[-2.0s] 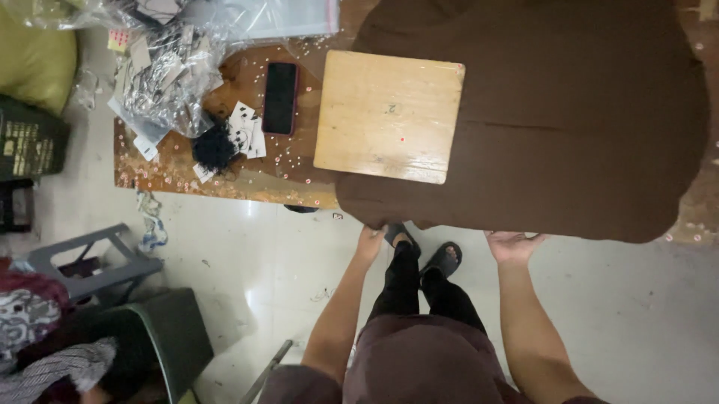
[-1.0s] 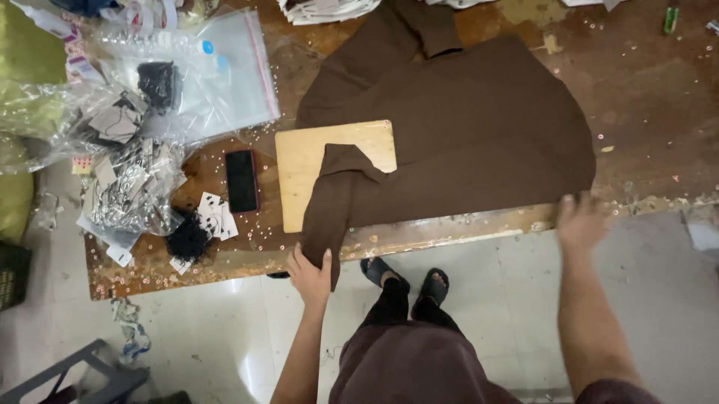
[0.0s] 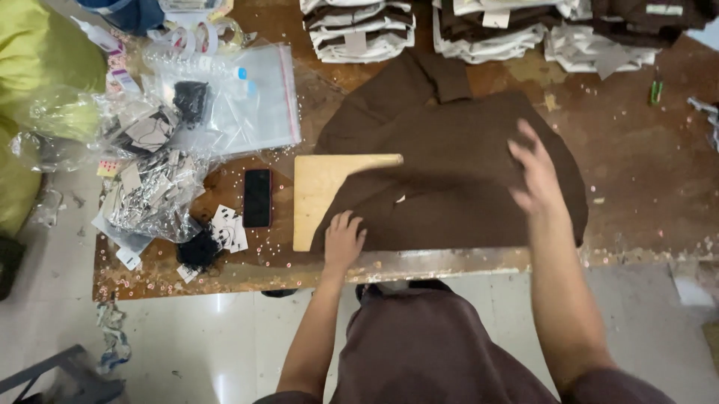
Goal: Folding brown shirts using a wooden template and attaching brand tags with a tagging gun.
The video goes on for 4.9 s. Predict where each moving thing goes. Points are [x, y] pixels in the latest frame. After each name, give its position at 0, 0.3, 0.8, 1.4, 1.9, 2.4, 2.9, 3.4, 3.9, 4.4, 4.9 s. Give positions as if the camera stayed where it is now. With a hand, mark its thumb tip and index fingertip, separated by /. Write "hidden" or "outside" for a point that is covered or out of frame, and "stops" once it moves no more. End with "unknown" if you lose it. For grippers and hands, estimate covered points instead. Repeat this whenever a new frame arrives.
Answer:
brown long-sleeved shirt: [449, 174] [456, 172] [458, 169] [457, 162] [448, 144] [442, 182] [439, 190] [438, 191] [434, 198] stops
left hand: [364, 231]/[360, 220] [358, 231]/[354, 220] [356, 231]/[353, 219] [353, 219]/[350, 216] [358, 95]/[338, 89] [345, 189]/[338, 186] [348, 207]/[341, 203] [347, 207]/[344, 202] [345, 203]/[349, 213] [366, 219]/[359, 206] [445, 230]/[434, 212]
right hand: [510, 140]/[520, 120] [565, 220]/[578, 223] [556, 208]/[560, 223] [515, 200]/[520, 194] [495, 95]/[501, 71] [527, 198]/[523, 188] [455, 145]/[451, 132] [444, 207]/[450, 212] [386, 130]/[367, 98] [365, 182]/[372, 162] [573, 177]/[585, 160]

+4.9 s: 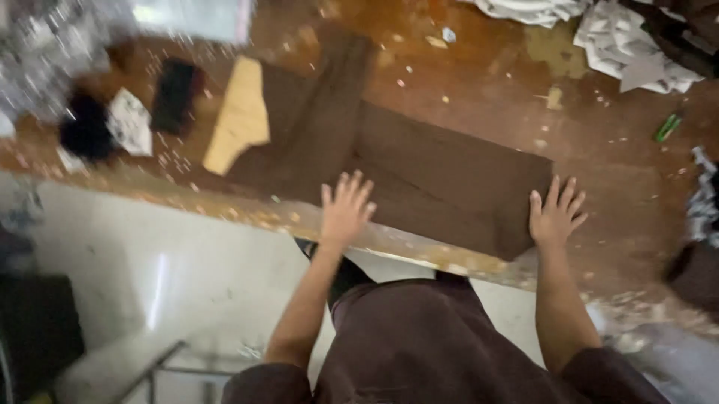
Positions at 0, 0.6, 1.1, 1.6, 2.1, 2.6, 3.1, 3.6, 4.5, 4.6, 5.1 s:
brown long-sleeved shirt: [393, 163] [393, 163] [402, 154] [400, 154] [382, 158] [381, 161] [342, 139] [291, 146] [314, 154] stops
wooden folding board: [239, 114] [239, 114] [239, 114] [239, 114] [239, 114] [239, 114] [239, 114] [233, 125] [390, 175] [380, 201] [374, 200]
left hand: [374, 206]/[371, 182] [519, 272]/[517, 246] [523, 268]/[531, 245] [510, 257]/[509, 236] [445, 236]/[448, 237] [499, 258]/[477, 242] [377, 208]/[385, 224] [224, 177]/[237, 184] [307, 241]/[305, 229] [309, 241]/[314, 235] [307, 221]/[298, 220]
right hand: [534, 194]/[556, 179] [551, 184]/[559, 184] [541, 185]/[542, 175] [526, 176]/[521, 158] [508, 202]/[491, 195] [502, 201]/[480, 195] [362, 152]/[370, 148] [205, 100]/[199, 90] [359, 124]/[355, 126] [364, 136]/[359, 137] [386, 145]/[392, 131]

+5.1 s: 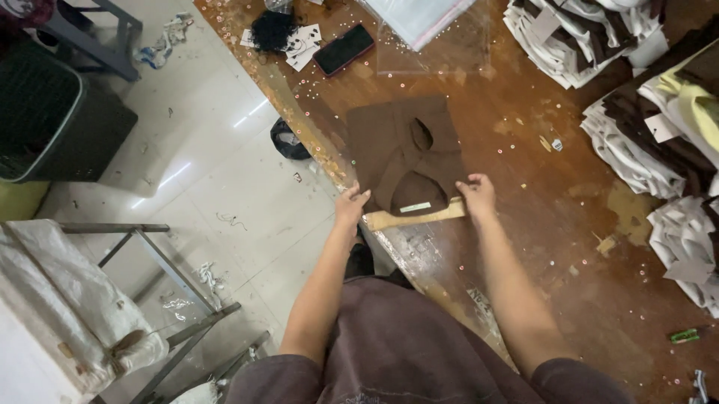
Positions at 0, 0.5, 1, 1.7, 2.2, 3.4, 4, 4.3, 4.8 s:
brown long-sleeved shirt: [404, 155] [409, 155] [413, 151] [404, 131] [377, 106] [409, 150] stops
wooden folding board: [418, 217] [421, 219] [460, 240] [536, 231] stops
white paper brand tag: hidden hidden hidden hidden [299, 9] hidden [434, 212] [453, 239] [438, 244]
left hand: [368, 189]/[359, 185] [366, 192]/[361, 190] [374, 191]/[366, 188] [348, 137]/[346, 134] [305, 21]/[303, 10] [388, 125]/[397, 132] [412, 194]/[413, 185] [404, 199]/[405, 197] [405, 207]/[406, 198]
right hand: [457, 185]/[468, 178] [440, 235]/[435, 237] [482, 271]/[480, 274] [382, 131]/[408, 110] [340, 93]/[365, 78] [396, 156]/[417, 124] [492, 201]/[485, 215] [419, 211]/[426, 200] [414, 214]/[411, 213]

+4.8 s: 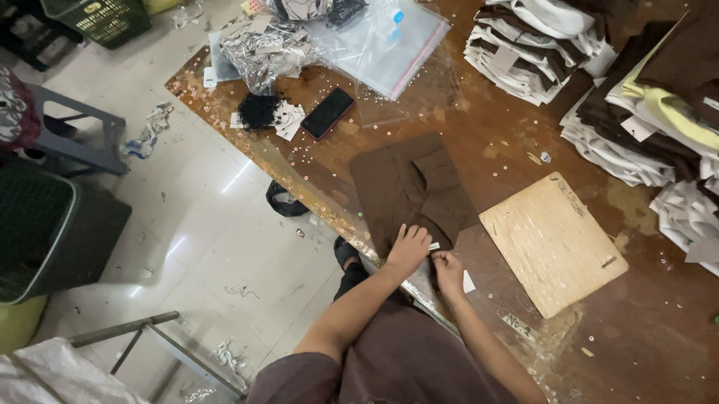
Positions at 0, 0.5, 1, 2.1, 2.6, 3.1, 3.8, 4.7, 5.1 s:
white paper brand tag: [467, 282] [467, 282] hidden [438, 268] [434, 267] [427, 270] [421, 199] [407, 225] [405, 223]
left hand: [425, 251]/[423, 242] [431, 249]/[432, 249] [425, 228]/[424, 229] [433, 253]/[441, 225] [435, 251]/[439, 227] [416, 258]/[419, 249] [393, 232]/[398, 222] [395, 247]/[399, 236] [401, 214]/[369, 203]
right hand: [435, 257]/[432, 256] [428, 251]/[427, 249] [430, 278]/[429, 267] [439, 253]/[441, 248] [436, 253]/[434, 249] [423, 278]/[430, 272] [428, 236]/[433, 218] [428, 250]/[438, 231] [440, 180]/[458, 189]

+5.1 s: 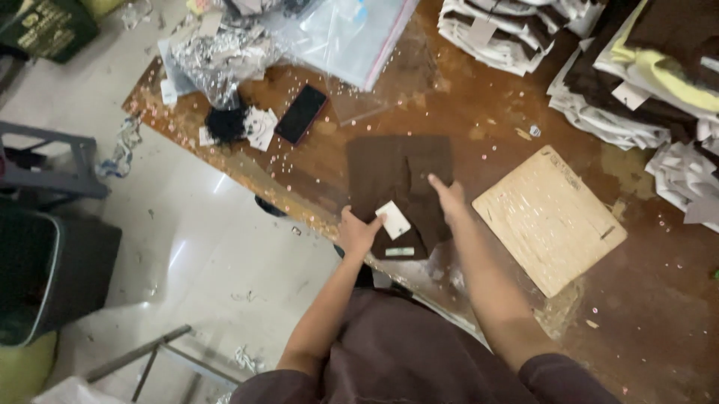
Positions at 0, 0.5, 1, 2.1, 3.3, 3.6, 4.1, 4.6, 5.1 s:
brown long-sleeved shirt: [399, 196] [402, 167] outside outside outside outside outside outside [458, 131]
white paper brand tag: [393, 220] [400, 201] outside outside outside outside outside outside [432, 153]
left hand: [387, 217]/[352, 208] [393, 187]/[379, 163] outside outside [467, 264]/[481, 251] [439, 181]/[451, 167] outside outside [391, 134]/[373, 136]
right hand: [423, 173]/[444, 177] [431, 147]/[446, 140] unknown

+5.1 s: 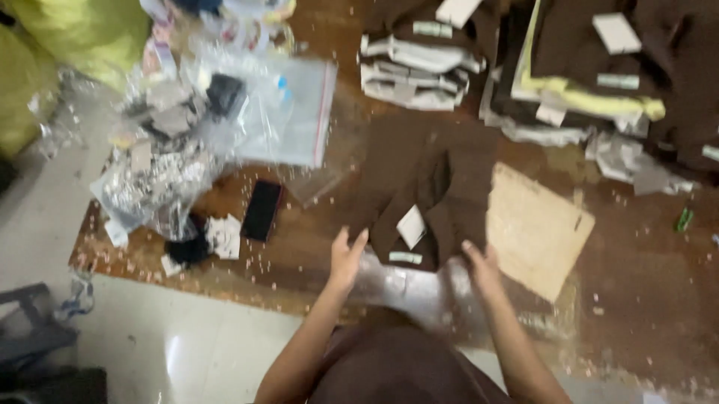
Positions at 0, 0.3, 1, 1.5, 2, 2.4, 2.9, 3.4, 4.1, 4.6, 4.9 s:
brown long-sleeved shirt: [425, 191] [411, 259] [406, 218] stops
white paper brand tag: [411, 227] [404, 294] [409, 249] [409, 236] [412, 240] [405, 249] [406, 246] [410, 290] stops
green thread snips: [684, 219] [684, 219] [684, 219] [684, 219] [684, 219] [684, 219] [684, 219] [684, 219] [684, 219] [666, 237] [638, 272]
left hand: [369, 229]/[349, 227] [369, 301]/[364, 305] [396, 287]/[394, 279] [397, 294]/[398, 284] [397, 294]/[396, 283] [388, 279]/[389, 273] [396, 283]/[396, 269] [444, 274]/[443, 249] [537, 269]/[529, 248] [529, 272]/[530, 250] [499, 284]/[502, 262]
right hand: [463, 241]/[469, 233] [451, 302]/[456, 301] [437, 284]/[443, 274] [427, 278]/[431, 266] [436, 277]/[433, 269] [427, 279]/[425, 269] [416, 270]/[408, 258] [449, 302]/[460, 277] [681, 222]/[694, 212] [675, 249]/[682, 245] [650, 279]/[651, 278]

